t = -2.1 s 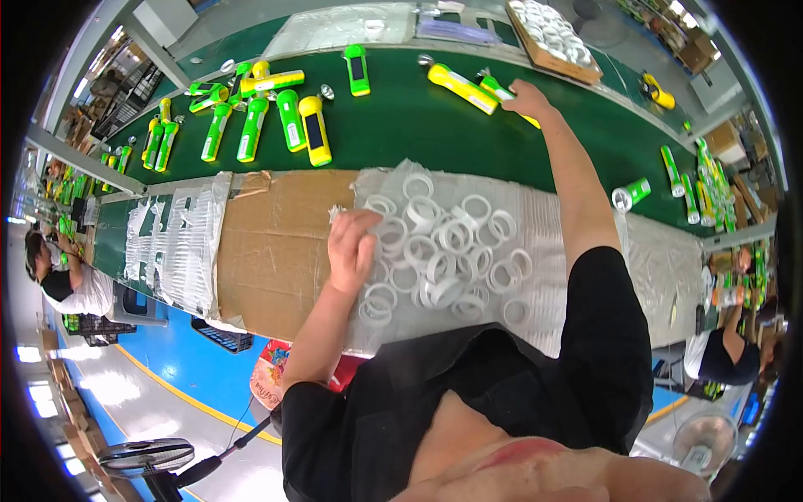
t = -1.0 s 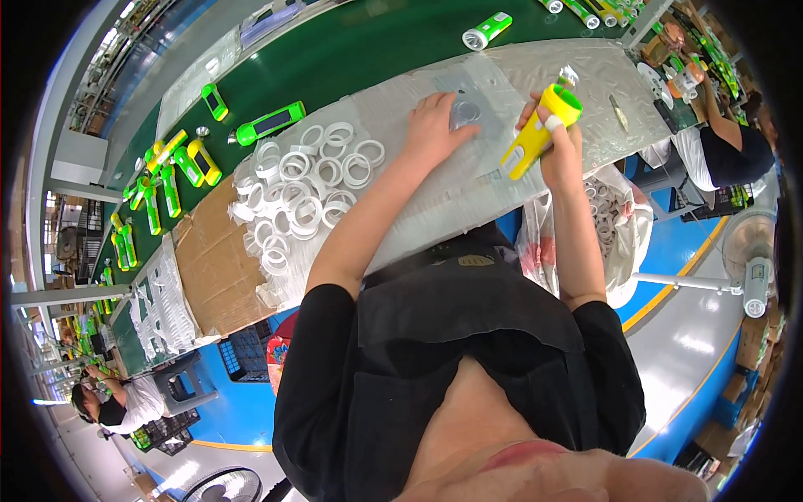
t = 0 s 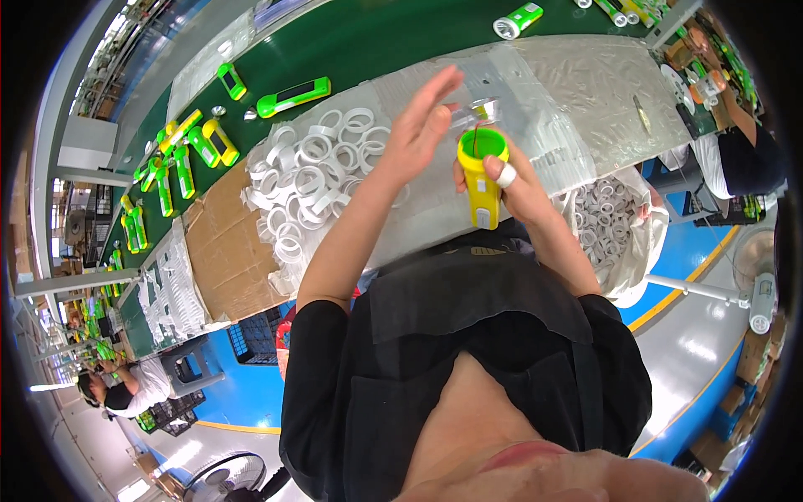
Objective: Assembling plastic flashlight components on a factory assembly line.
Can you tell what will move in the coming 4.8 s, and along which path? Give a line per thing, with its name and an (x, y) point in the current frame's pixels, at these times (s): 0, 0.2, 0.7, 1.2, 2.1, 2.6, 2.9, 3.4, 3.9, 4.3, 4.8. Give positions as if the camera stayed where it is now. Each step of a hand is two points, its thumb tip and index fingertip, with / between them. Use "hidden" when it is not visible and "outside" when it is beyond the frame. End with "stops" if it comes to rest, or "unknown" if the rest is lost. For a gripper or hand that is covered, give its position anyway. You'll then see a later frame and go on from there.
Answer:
yellow and green flashlight: (483, 176) (455, 194) (451, 199) (506, 177) (444, 191) (424, 138) (416, 133) (420, 137) (415, 130) (407, 145) (410, 143)
white plastic ring: hidden hidden hidden hidden hidden (367, 119) (344, 107) (385, 111) (374, 107) (381, 106) (407, 104)
left hand: (445, 106)/(452, 72) (431, 118)/(464, 114) (432, 144)/(454, 142) (464, 134)/(453, 97) (424, 152)/(439, 133) (366, 129)/(368, 106) (345, 98)/(353, 82) (368, 103)/(371, 73) (376, 127)/(367, 111) (386, 138)/(376, 115) (404, 146)/(388, 114)
right hand: (484, 157)/(463, 139) (454, 192)/(424, 165) (433, 173)/(424, 152) (512, 136)/(496, 121) (427, 149)/(411, 137) (407, 109)/(399, 92) (399, 104)/(392, 87) (402, 96)/(389, 89) (411, 80)/(394, 77) (386, 119)/(382, 95) (413, 116)/(402, 81)

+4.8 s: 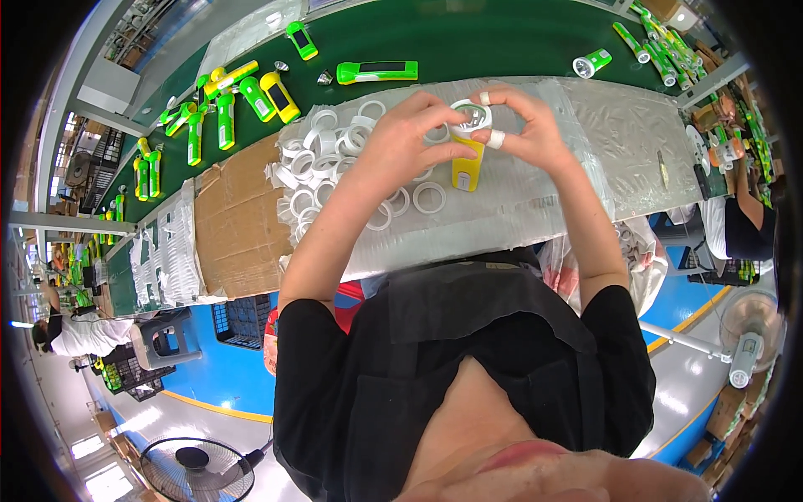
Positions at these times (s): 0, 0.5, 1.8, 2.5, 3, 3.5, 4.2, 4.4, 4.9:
yellow and green flashlight: (468, 153) (475, 158) (475, 158) (472, 161) (489, 101) (589, 12) stops
yellow and green flashlight: (376, 72) (376, 72) (376, 72) (376, 72) (376, 72) (376, 72) (434, 137) (465, 211) (514, 229)
white plastic ring: (470, 117) (486, 125) (502, 114) (495, 112) (527, 83) (545, 43) (545, 43) hidden hidden
left hand: (468, 154)/(460, 122) (497, 155)/(479, 122) (498, 152)/(484, 120) (496, 150)/(480, 115) (478, 129)/(480, 83) (346, 81)/(367, 59) (406, 75)/(422, 72) (455, 152)/(481, 156) (513, 151)/(519, 131)
right hand: (480, 129)/(478, 94) (504, 139)/(480, 109) (483, 130)/(520, 108) (487, 127)/(495, 104) (505, 73)/(501, 60) (489, 38)/(497, 21) (401, 113)/(406, 91) (456, 168)/(447, 154) (530, 183)/(510, 170)

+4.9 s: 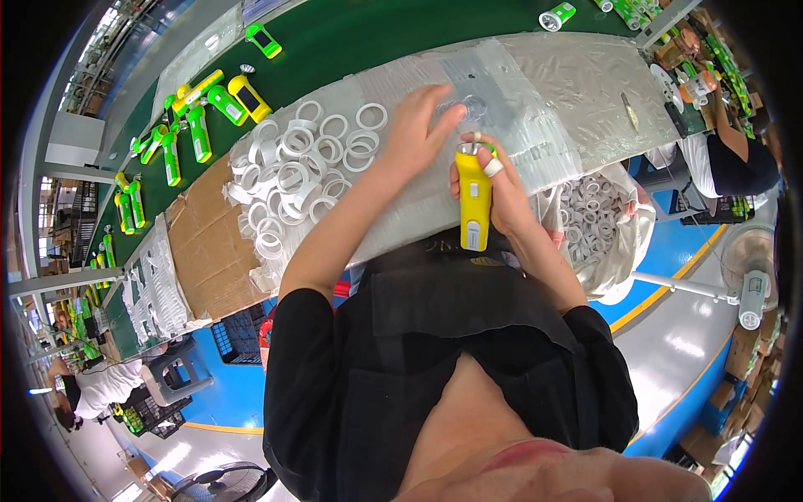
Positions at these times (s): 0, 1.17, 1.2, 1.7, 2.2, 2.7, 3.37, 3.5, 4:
yellow and green flashlight: (474, 196) (436, 175) (437, 164) (413, 131) (410, 138) (423, 141) (429, 139) stops
white plastic ring: hidden hidden hidden (373, 80) (402, 94) (430, 100) (441, 97) stops
left hand: (459, 116)/(463, 95) (406, 128)/(411, 103) (404, 115)/(403, 89) (379, 104)/(371, 86) (409, 126)/(399, 96) (443, 132)/(422, 101) (446, 127)/(429, 99) (447, 122)/(429, 96) (455, 125)/(430, 99)
right hand: (482, 145)/(461, 136) (428, 134)/(411, 118) (431, 125)/(415, 106) (397, 102)/(392, 82) (406, 110)/(400, 67) (446, 112)/(418, 86) (425, 118)/(446, 80) (421, 111)/(450, 78) (424, 105)/(443, 72)

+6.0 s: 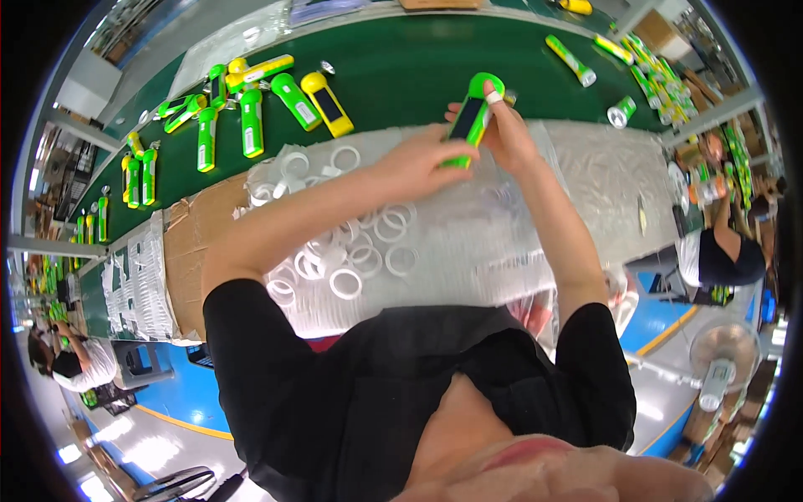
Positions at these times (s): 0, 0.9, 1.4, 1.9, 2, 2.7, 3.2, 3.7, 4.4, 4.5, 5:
green flashlight with solar panel: (472, 119) (471, 333) (518, 305) (513, 305) (512, 308) (463, 304) (459, 239) (453, 245) (470, 258) stops
white plastic ring: hidden hidden hidden hidden hidden hidden (396, 217) (450, 219) (489, 224) (485, 229) (491, 218)
left hand: (466, 178)/(474, 157) (475, 284)/(497, 266) (483, 202)/(482, 167) (485, 200)/(485, 169) (493, 220)/(502, 186) (464, 236)/(486, 219) (407, 211)/(418, 178) (450, 214)/(450, 187) (477, 230)/(480, 192) (483, 231)/(481, 196) (492, 222)/(487, 189)
right hand: (488, 83)/(467, 96) (473, 266)/(453, 244) (542, 248)/(516, 226) (527, 244)/(508, 225) (524, 247)/(503, 227) (477, 227)/(456, 208) (466, 185)/(460, 164) (452, 193)/(446, 167) (493, 209)/(486, 174) (493, 218)/(483, 189) (480, 210)/(495, 177)

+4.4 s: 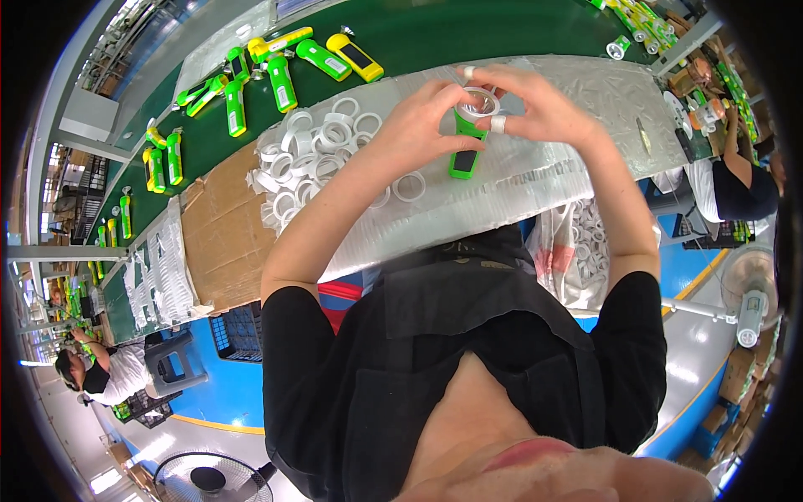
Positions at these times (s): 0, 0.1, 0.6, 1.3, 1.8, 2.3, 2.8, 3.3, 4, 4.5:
green flashlight with solar panel: (468, 142) (465, 145) (465, 151) (446, 46) outside (554, 17) stops
yellow flashlight with solar panel: (355, 56) (355, 56) (355, 56) (355, 56) (361, 46) (461, 110) (489, 190) (543, 190) (538, 184) (484, 192)
white plastic ring: (477, 104) (475, 110) (480, 107) (480, 45) (511, 34) (556, 21) stops
left hand: (477, 138)/(472, 102) (483, 139)/(474, 107) (490, 133)/(479, 102) (460, 93)/(451, 57) (377, 85)/(402, 71) (474, 175)/(493, 164) (465, 128)/(485, 131) (486, 130)/(476, 99) (485, 123)/(481, 101) (465, 157)/(487, 141)
right hand: (487, 115)/(473, 84) (488, 122)/(473, 97) (476, 119)/(485, 92) (476, 41)/(474, 39) (484, 19)/(492, 6) (448, 100)/(441, 106) (476, 164)/(459, 159) (542, 145)/(518, 135) (530, 144)/(510, 135) (474, 151)/(456, 147)

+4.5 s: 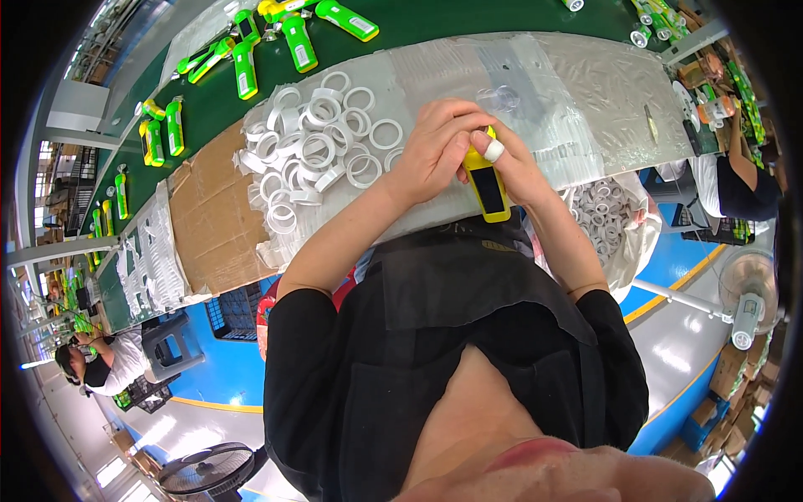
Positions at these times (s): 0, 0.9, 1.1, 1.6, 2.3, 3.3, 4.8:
yellow flashlight with solar panel: (486, 179) (463, 124) (462, 126) (475, 127) (483, 128) (487, 131) outside
green flashlight with white side light: (348, 20) (348, 20) (348, 20) (348, 20) (348, 20) (348, 20) (415, 2)
white plastic ring: hidden (421, 76) (451, 75) (485, 83) (494, 85) (506, 84) (509, 0)
left hand: (465, 134)/(488, 118) (427, 99)/(418, 79) (456, 104)/(449, 81) (487, 124)/(483, 85) (505, 115)/(489, 81) (516, 118)/(501, 84) (451, 40)/(441, 21)
right hand: (474, 129)/(455, 123) (455, 90)/(444, 71) (457, 89)/(443, 68) (496, 94)/(495, 56) (499, 100)/(503, 65) (503, 91)/(507, 63) (459, 3)/(464, 9)

